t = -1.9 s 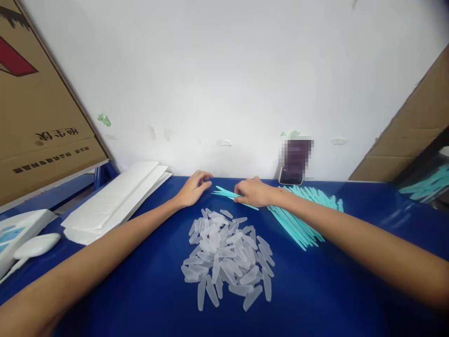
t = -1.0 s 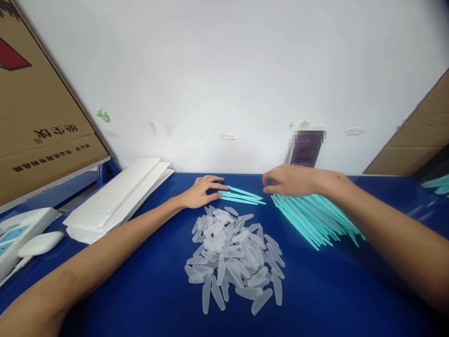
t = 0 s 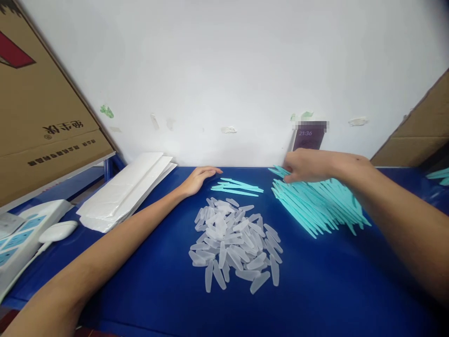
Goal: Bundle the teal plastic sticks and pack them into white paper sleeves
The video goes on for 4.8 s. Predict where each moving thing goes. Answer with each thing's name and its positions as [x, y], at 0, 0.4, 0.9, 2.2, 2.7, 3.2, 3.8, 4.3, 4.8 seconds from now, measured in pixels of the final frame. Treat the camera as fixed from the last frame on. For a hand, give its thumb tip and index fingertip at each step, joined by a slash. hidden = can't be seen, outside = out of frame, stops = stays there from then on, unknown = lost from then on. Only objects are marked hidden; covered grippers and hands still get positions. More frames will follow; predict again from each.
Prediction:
small bunch of teal plastic sticks: [237, 187] [237, 187] [237, 187] [237, 187] [237, 187] [237, 187] [237, 187] [237, 187] [228, 187]
small bunch of teal plastic sticks: [288, 175] [244, 180] [240, 184] hidden hidden hidden hidden hidden hidden
teal plastic stick: hidden hidden hidden hidden hidden [277, 204] [273, 209] [240, 197] [242, 197]
left hand: [216, 171]/[223, 174] [216, 173]/[222, 170] [214, 171]/[220, 168] [228, 189]/[232, 177] [224, 180]/[227, 174] [214, 166]/[220, 167] [216, 169]/[221, 169] [200, 161]/[206, 162] [215, 177]/[217, 184]
right hand: [279, 181]/[294, 176] [238, 178]/[245, 179] [231, 183]/[238, 186] unknown

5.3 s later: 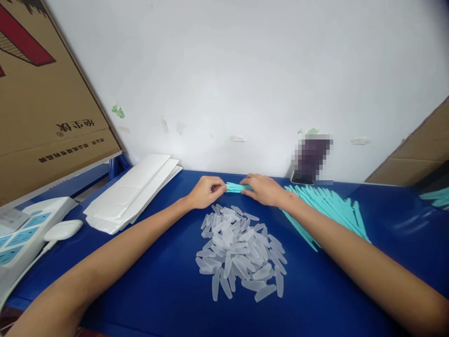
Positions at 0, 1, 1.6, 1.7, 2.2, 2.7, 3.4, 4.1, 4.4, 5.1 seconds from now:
teal plastic stick: hidden [254, 174] [246, 178] [245, 178] [244, 190] [244, 203] stops
translucent plastic cap: hidden hidden hidden hidden hidden [226, 211] [210, 178] [218, 181] [221, 183] [222, 181]
left hand: [226, 187]/[227, 193] [223, 171]/[223, 164] [223, 173]/[220, 175] [224, 173]/[221, 175] [227, 176]/[222, 181] [231, 212]/[226, 212] [213, 175]/[210, 175] [217, 178]/[214, 176] [220, 180]/[217, 180] [220, 182]/[217, 181]
right hand: [242, 190]/[241, 185] [258, 174]/[253, 172] [250, 180]/[247, 178] [250, 180]/[247, 179] [244, 191]/[243, 193] [252, 188]/[251, 189] [252, 182]/[249, 182] [247, 187]/[247, 189] stops

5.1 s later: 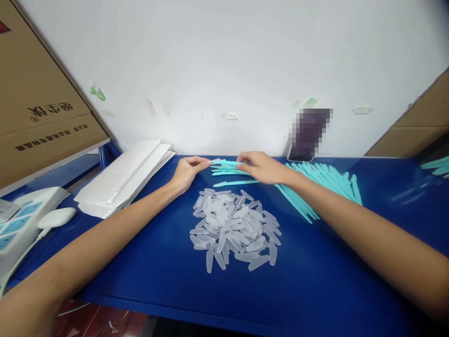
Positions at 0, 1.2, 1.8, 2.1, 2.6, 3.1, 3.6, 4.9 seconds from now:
teal plastic stick: hidden hidden hidden hidden hidden [239, 169] [237, 157] [231, 162]
translucent plastic cap: hidden [211, 192] [209, 167] [210, 167] [214, 174] hidden hidden hidden
translucent plastic cap: hidden hidden hidden hidden hidden [211, 193] [202, 167] [208, 165]
left hand: [212, 163]/[210, 163] [212, 194]/[210, 193] [207, 172]/[206, 169] [207, 172]/[206, 169] [214, 180]/[212, 177] [212, 195]/[211, 193] [207, 172]/[204, 172] [204, 164]/[200, 164]
right hand: [238, 166]/[238, 168] [246, 164]/[244, 167] [246, 157]/[245, 161] [245, 157]/[244, 162] [238, 173]/[243, 176] [246, 173]/[248, 176] [244, 158]/[245, 165] [238, 162]/[237, 162]

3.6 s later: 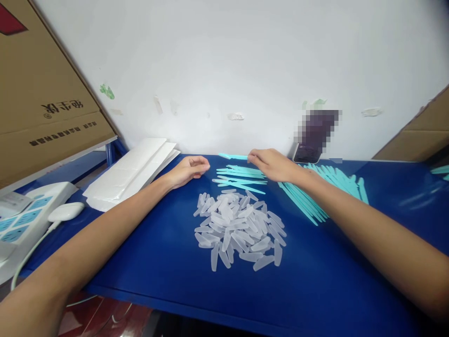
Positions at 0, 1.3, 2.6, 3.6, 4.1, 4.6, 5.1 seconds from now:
teal plastic stick: [243, 157] [237, 162] [237, 175] hidden hidden hidden hidden
teal plastic stick: hidden hidden hidden hidden hidden [247, 169] [243, 161]
translucent plastic cap: [208, 166] [214, 164] [219, 175] hidden hidden hidden hidden
translucent plastic cap: hidden hidden hidden [228, 195] [219, 162] stops
left hand: [212, 171]/[209, 172] [210, 163]/[205, 163] [220, 180]/[216, 180] [229, 198]/[230, 197] [219, 165]/[215, 167] stops
right hand: [249, 158]/[250, 165] [244, 162]/[242, 162] [239, 180]/[243, 184] [249, 174]/[250, 177] [248, 177]/[250, 178] [250, 177]/[252, 178] [256, 162]/[255, 165]

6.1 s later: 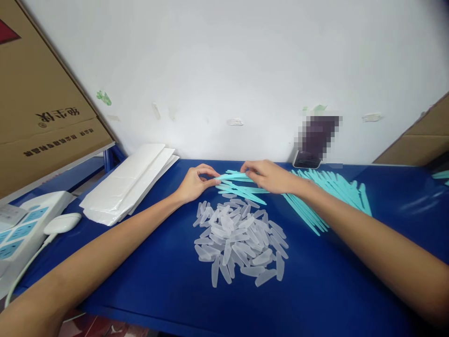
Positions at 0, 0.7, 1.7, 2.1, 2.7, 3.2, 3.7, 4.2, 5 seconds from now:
translucent plastic cap: hidden [233, 197] [215, 168] [219, 173] [223, 179] [224, 181] hidden hidden hidden
translucent plastic cap: hidden hidden hidden hidden hidden hidden hidden [230, 205] [215, 166]
left hand: [222, 181]/[220, 177] [229, 198]/[236, 197] [215, 169]/[214, 167] [222, 177]/[221, 173] [223, 181]/[224, 178] [223, 181]/[225, 179] [232, 202]/[236, 201] [234, 203]/[233, 205] [212, 165]/[208, 167]
right hand: [247, 173]/[242, 176] [251, 182]/[251, 183] [261, 172]/[263, 172] [257, 174]/[260, 174] [252, 180]/[253, 181] [252, 179]/[252, 176] [254, 182]/[254, 183] [252, 181]/[256, 185] [256, 158]/[255, 158]

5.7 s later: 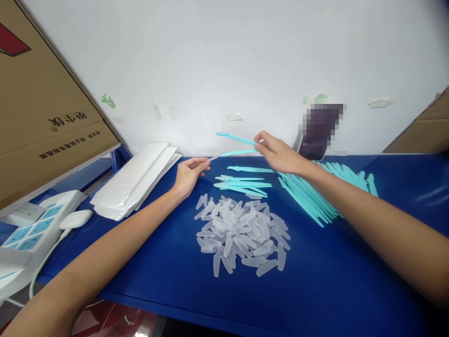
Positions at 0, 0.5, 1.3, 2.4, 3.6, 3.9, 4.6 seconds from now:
teal plastic stick: [242, 152] [244, 156] [245, 178] [245, 179] hidden hidden hidden
teal plastic stick: [242, 140] [241, 144] [245, 152] [245, 152] [243, 152] [242, 153] [242, 178]
translucent plastic cap: [213, 158] [214, 160] [225, 177] hidden hidden hidden hidden
translucent plastic cap: hidden hidden hidden [241, 207] [220, 167] [221, 167] [222, 176]
left hand: [211, 163]/[209, 161] [211, 163]/[209, 162] [224, 176]/[222, 175] [243, 210]/[240, 207] [219, 168]/[219, 171] stops
right hand: [256, 146]/[256, 147] [254, 150]/[254, 151] [256, 156]/[255, 157] [257, 147]/[256, 151] [252, 144]/[255, 150] [251, 145]/[255, 151] [255, 155]/[257, 157]

